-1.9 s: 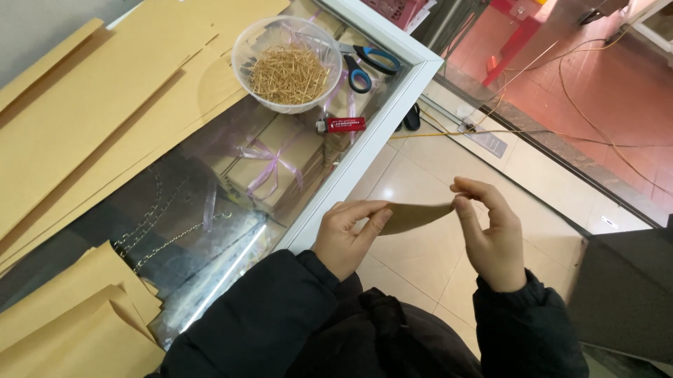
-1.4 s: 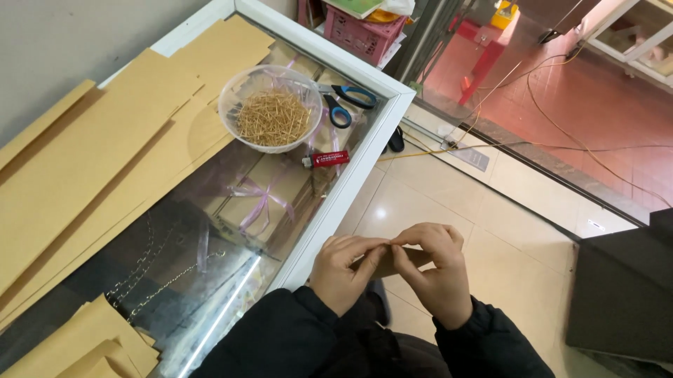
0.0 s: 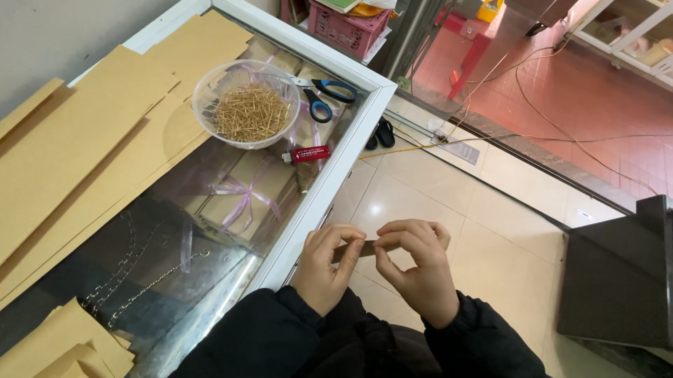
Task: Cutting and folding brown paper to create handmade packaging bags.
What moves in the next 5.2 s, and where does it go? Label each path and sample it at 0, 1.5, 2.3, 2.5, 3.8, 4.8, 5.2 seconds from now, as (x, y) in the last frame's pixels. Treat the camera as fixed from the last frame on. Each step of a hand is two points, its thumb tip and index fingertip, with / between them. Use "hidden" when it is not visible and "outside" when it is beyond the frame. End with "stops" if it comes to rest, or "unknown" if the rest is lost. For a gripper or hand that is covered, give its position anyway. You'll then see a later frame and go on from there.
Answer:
brown paper sheets held together: (363, 250) (367, 254) (386, 122) (395, 55) (122, 228) (88, 251) (75, 268)
black and blue scissors: (319, 92) (319, 92) (319, 92) (319, 92) (319, 92) (320, 100) (270, 206)
clear plastic bowl of paper slivers: (247, 104) (247, 104) (247, 104) (247, 104) (254, 107) (208, 192) (208, 192)
left hand: (359, 242)/(364, 241) (343, 235)/(347, 231) (369, 268)/(368, 259) (370, 271)/(370, 261) (213, 182)/(242, 190) (167, 199)/(194, 220) (168, 212)/(130, 203)
right hand: (375, 249)/(377, 253) (397, 251)/(396, 229) unknown

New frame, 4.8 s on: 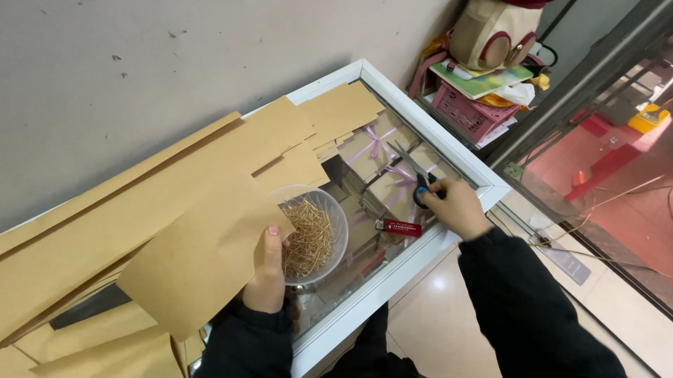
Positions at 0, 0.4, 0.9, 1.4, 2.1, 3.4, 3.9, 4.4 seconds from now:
brown paper sheets held together: (205, 252) (194, 262) (193, 255) (197, 258) (195, 260) (206, 260) stops
black and blue scissors: (423, 181) (350, 273) (309, 294) (313, 298) (315, 298) stops
left hand: (271, 231)/(283, 253) (268, 243)/(245, 224) (263, 247)/(293, 225) (273, 248)/(300, 231) (275, 247)/(301, 232) (284, 255)/(306, 237) (281, 251)/(300, 235) (283, 256)/(300, 231)
right hand: (423, 194)/(429, 200) (354, 299)/(360, 250) (310, 337)/(309, 273) (310, 345)/(312, 278) (310, 346)/(314, 282) (312, 341)/(318, 282) (310, 337)/(318, 281) (310, 335)/(315, 282)

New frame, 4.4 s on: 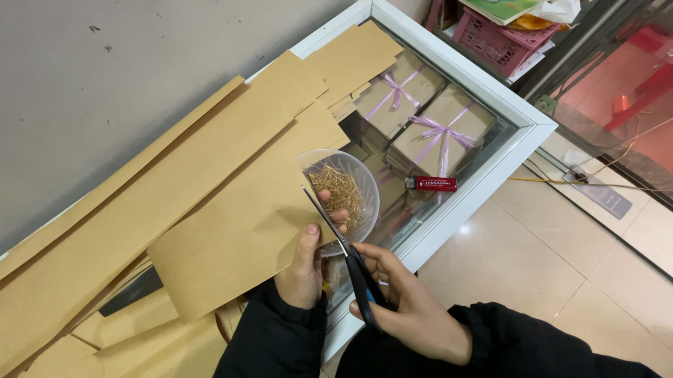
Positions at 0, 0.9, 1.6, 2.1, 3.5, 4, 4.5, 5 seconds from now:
left hand: (311, 226)/(325, 198) (317, 229)/(334, 210) (317, 230)/(334, 210) (318, 232)/(337, 214) stops
right hand: (351, 304)/(349, 249) (354, 307)/(353, 248) (355, 299)/(348, 245) (353, 301)/(350, 243) (352, 298)/(349, 244) (353, 297)/(350, 244) (360, 292)/(351, 242) (359, 287)/(351, 239)

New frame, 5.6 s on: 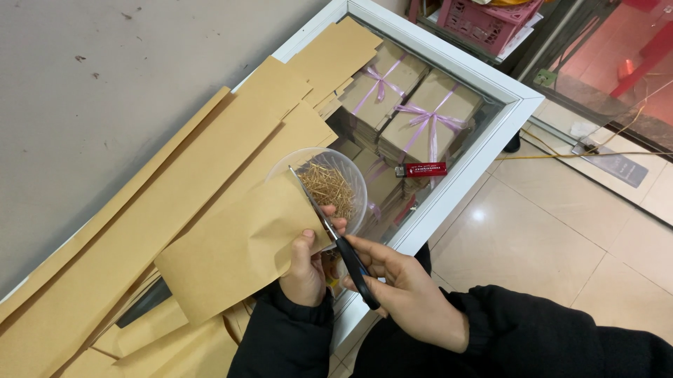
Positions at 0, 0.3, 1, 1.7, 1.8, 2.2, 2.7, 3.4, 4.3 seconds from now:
brown paper sheets held together: (241, 247) (239, 248) (232, 249) (265, 260) (264, 263) (274, 250) (281, 236) (313, 229) (335, 226)
black and blue scissors: (343, 244) (344, 246) (384, 204) (447, 114) (442, 124) (428, 119) (424, 128) stops
left hand: (311, 232)/(331, 214) (307, 233)/(326, 210) (298, 219)/(314, 218) (343, 235)/(328, 223) (337, 234)/(324, 221) (353, 234)/(346, 222) (392, 243)/(397, 241) (387, 245)/(382, 227) (285, 231)/(219, 230)
right hand: (347, 281)/(342, 236) (348, 284)/(339, 239) (391, 188)/(366, 213) (452, 140)/(457, 105) (450, 145)/(452, 113) (432, 144)/(439, 123) (388, 210)/(391, 189) (417, 233)/(420, 207) (456, 240)/(452, 230)

